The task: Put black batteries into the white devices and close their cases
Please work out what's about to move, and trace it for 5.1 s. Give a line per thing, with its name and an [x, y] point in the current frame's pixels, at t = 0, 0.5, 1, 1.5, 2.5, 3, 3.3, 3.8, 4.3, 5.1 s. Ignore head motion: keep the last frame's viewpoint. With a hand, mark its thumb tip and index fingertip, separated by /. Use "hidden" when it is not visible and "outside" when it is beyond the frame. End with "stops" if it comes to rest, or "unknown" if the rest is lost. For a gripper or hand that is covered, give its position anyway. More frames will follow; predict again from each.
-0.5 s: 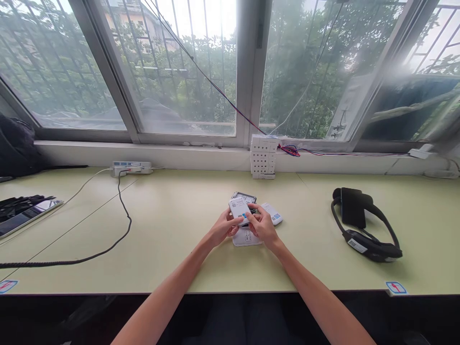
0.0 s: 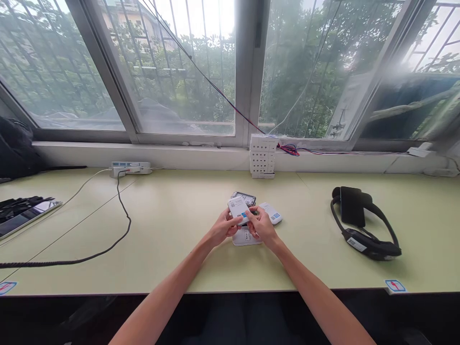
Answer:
left hand: [243, 217]/[243, 210] [244, 219]/[243, 214] [244, 220]/[244, 214] [244, 221]/[243, 215] [244, 218]/[245, 214] [244, 217]/[245, 214] [241, 213]/[244, 214] [242, 214]/[245, 215] [238, 208]/[239, 217] [234, 206]/[236, 213]
right hand: [247, 211]/[248, 212] [244, 213]/[249, 228] [245, 214]/[249, 227] [245, 215]/[250, 230] [246, 212]/[252, 231] [246, 212]/[252, 228] [246, 212]/[253, 228] [248, 211]/[254, 228] [245, 213]/[253, 229] [245, 213]/[248, 222]

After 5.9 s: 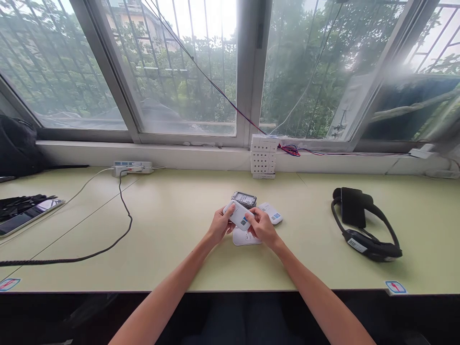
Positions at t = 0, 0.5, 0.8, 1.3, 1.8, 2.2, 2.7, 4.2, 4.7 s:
white device with blue label: [239, 216] [240, 214] [240, 215] [242, 214] [242, 214] [242, 214] [243, 214] [268, 207] [267, 207]
right hand: [246, 213]/[247, 218] [243, 218]/[243, 212] [242, 220]/[243, 213] [244, 217]/[244, 211] [248, 212]/[244, 212] [251, 209]/[246, 211] [250, 209]/[246, 212] [267, 212]/[273, 204] [267, 206]/[269, 202]

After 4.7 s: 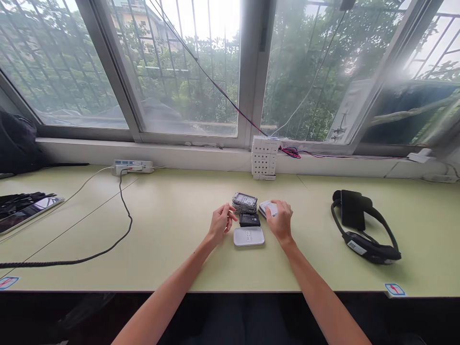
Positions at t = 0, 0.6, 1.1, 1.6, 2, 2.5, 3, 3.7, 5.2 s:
white device body with battery compartment: [245, 200] [245, 201] [246, 203] [243, 209] [240, 211] [231, 205] [231, 206] [230, 206] [242, 213]
left hand: [231, 203]/[235, 211] [231, 204]/[235, 212] [231, 204]/[235, 212] [232, 204]/[234, 211] [232, 205]/[232, 210] [219, 202]/[222, 207] [220, 202]/[223, 207] [218, 202]/[222, 207] [243, 210]/[242, 210]
right hand: [268, 208]/[270, 203] [253, 213]/[247, 211] [258, 211]/[249, 206] [256, 214]/[248, 212] [252, 218]/[244, 214] [249, 220]/[246, 215] [248, 226]/[245, 217] [253, 222]/[246, 218] [255, 216]/[246, 207]

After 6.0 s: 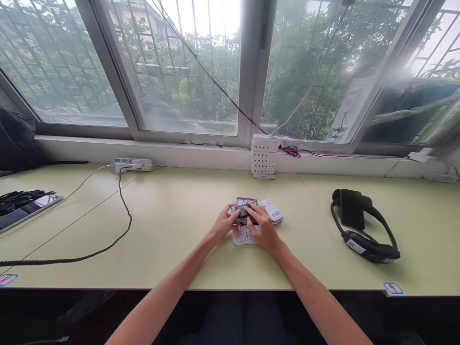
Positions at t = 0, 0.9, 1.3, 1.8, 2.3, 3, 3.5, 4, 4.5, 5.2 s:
white device body with battery compartment: [240, 212] [241, 210] [243, 209] [242, 212] [243, 212] [243, 212] [242, 212] [242, 213] [241, 212] [231, 207]
black battery: [243, 211] [243, 208] [243, 208] [243, 211] [244, 211] [244, 211] [243, 211] [243, 212] [241, 211] [231, 206]
left hand: [241, 210]/[241, 207] [237, 208]/[236, 203] [238, 208]/[237, 203] [238, 207]/[238, 209] [238, 207]/[237, 210] [239, 208]/[237, 211] [239, 208]/[236, 211] [240, 209]/[238, 212] [239, 208]/[235, 213] [225, 202]/[230, 207]
right hand: [250, 218]/[242, 207] [256, 211]/[251, 203] [251, 211]/[254, 197] [249, 214]/[250, 199] [248, 214]/[250, 200] [248, 215]/[250, 202] [248, 215]/[250, 202] [248, 215]/[250, 202] [248, 214]/[248, 206] [234, 250]/[230, 231]

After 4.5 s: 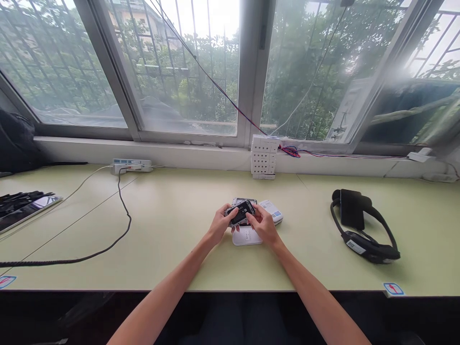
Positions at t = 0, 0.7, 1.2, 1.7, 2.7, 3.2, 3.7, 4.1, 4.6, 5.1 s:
white device body with battery compartment: [241, 213] [231, 208] [230, 207] [233, 208] [233, 210] [231, 210] [230, 206] [232, 208] [231, 210] [234, 207]
black battery: [241, 212] [231, 207] [230, 206] [233, 207] [234, 206] [232, 206] [231, 203] [232, 207] [232, 209] [235, 205]
white back cover: [247, 236] [244, 235] [243, 231] [253, 216] [244, 210] [244, 210] [243, 208] [244, 209] [244, 209] [241, 223]
left hand: [239, 208]/[235, 214] [225, 202]/[230, 207] [223, 202]/[228, 206] [222, 200]/[227, 207] [232, 202]/[237, 207] [237, 207]/[235, 209] [236, 206]/[232, 209] [241, 211]/[236, 210] [232, 203]/[232, 209] [236, 207]/[231, 209]
right hand: [248, 214]/[248, 206] [235, 250]/[230, 232] [235, 241]/[233, 224] [262, 204]/[256, 200] [258, 207]/[257, 200] [256, 207]/[255, 198] [247, 213]/[248, 217] [245, 214]/[245, 218] [249, 211]/[248, 214] [247, 213]/[246, 221]

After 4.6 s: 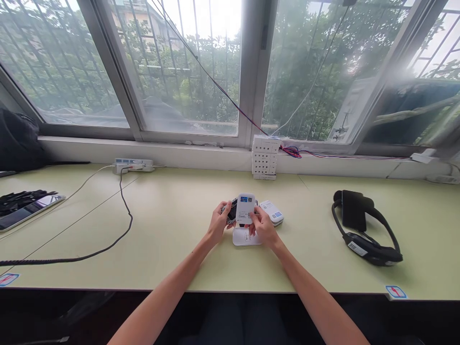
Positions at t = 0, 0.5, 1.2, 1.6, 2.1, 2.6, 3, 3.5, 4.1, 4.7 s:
white device body with battery compartment: [231, 210] [234, 207] [243, 215] [245, 216] [244, 215] [244, 214] [247, 216] [246, 212] stops
white back cover: [245, 209] [242, 223] [246, 216] [246, 215] [245, 214] [244, 213] [247, 215] [246, 210] stops
left hand: [232, 203]/[233, 209] [236, 207]/[232, 210] [239, 209]/[238, 212] [240, 209]/[240, 214] [239, 208]/[239, 213] [240, 208]/[241, 212] [244, 214]/[241, 218] stops
right hand: [249, 212]/[248, 215] [248, 213]/[247, 221] [253, 211]/[255, 205] [255, 210]/[253, 204] [254, 210]/[253, 202] [253, 208]/[253, 204] [257, 205]/[258, 205] [247, 214]/[247, 220] [245, 218]/[247, 230] [245, 219]/[250, 230]

